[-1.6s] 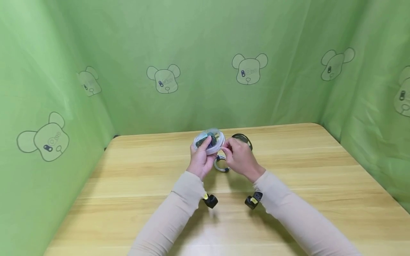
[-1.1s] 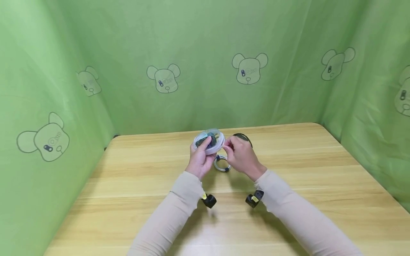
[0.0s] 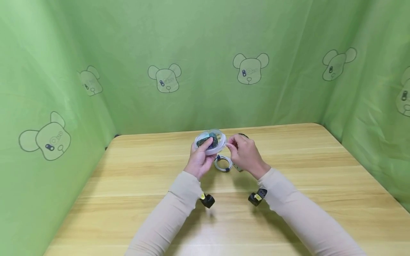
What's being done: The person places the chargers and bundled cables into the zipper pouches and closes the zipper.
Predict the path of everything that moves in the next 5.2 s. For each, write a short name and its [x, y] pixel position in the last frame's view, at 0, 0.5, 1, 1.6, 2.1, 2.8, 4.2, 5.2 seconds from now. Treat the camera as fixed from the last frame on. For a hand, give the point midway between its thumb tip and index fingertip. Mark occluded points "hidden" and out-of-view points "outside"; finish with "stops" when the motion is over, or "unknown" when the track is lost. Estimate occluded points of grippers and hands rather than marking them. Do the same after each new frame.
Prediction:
right hand: [238, 144] [240, 143] [242, 142] [240, 145] [233, 150] [233, 151] [236, 148] [239, 145]

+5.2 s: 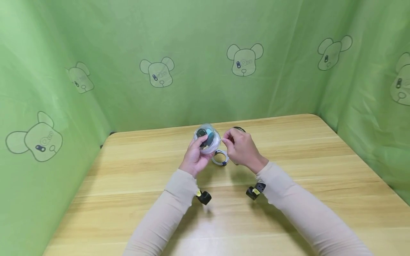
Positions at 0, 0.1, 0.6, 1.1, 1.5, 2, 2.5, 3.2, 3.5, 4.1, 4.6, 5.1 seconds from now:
clear round zipper pouch with white trim: [207, 139] [207, 139] [208, 140] [208, 141] [207, 142] [203, 144] [199, 147] [198, 154] [201, 158] [197, 161] [194, 163] [192, 163]
left hand: [216, 132] [216, 133] [217, 133] [217, 134] [217, 134] [213, 137] [206, 139] [205, 145] [206, 150] [203, 154] [201, 156] [200, 157]
right hand: [234, 140] [234, 139] [235, 140] [235, 140] [235, 142] [237, 148] [244, 148] [254, 150] [260, 145] [265, 142] [269, 140] [269, 140]

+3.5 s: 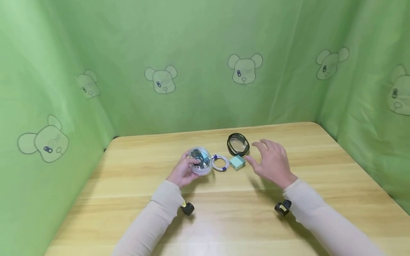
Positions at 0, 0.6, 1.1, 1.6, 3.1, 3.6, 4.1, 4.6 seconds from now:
clear round zipper pouch with white trim: [200, 161] [197, 164] [194, 166] [192, 166] [189, 163] stops
left hand: [206, 155] [203, 159] [201, 160] [200, 161] [196, 148] [208, 142] [228, 140] [239, 142]
right hand: [259, 150] [264, 148] [268, 146] [269, 145] [271, 154] [268, 166] [269, 173] [271, 174]

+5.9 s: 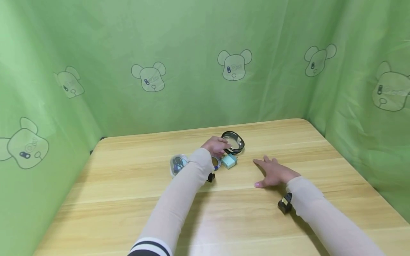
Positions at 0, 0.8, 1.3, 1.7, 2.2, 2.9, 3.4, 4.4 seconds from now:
clear round zipper pouch with black trim: [233, 142] [226, 143] [210, 132] [203, 133] [204, 134] [198, 137] [198, 135] [195, 137]
left hand: [239, 143] [233, 141] [217, 127] [210, 123] [209, 123] [205, 126] [200, 128] [197, 129]

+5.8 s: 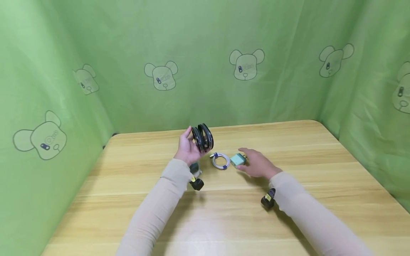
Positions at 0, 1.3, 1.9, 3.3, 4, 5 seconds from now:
mint green charger: [238, 159] [237, 160] [237, 159] [241, 149] [242, 145] [240, 140]
right hand: [247, 157] [245, 159] [245, 159] [249, 149] [249, 145] [249, 140]

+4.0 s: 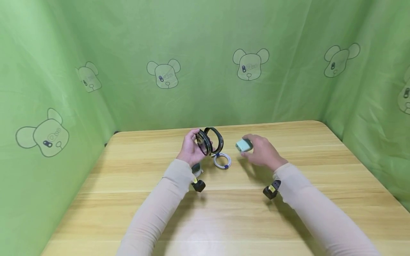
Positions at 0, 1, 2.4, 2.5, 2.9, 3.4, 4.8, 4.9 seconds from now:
mint green charger: [244, 145] [243, 140] [237, 136] [237, 136] [235, 136] [233, 135] [230, 136] [230, 136]
right hand: [252, 145] [251, 140] [245, 137] [245, 137] [243, 136] [241, 136] [237, 136] [237, 136]

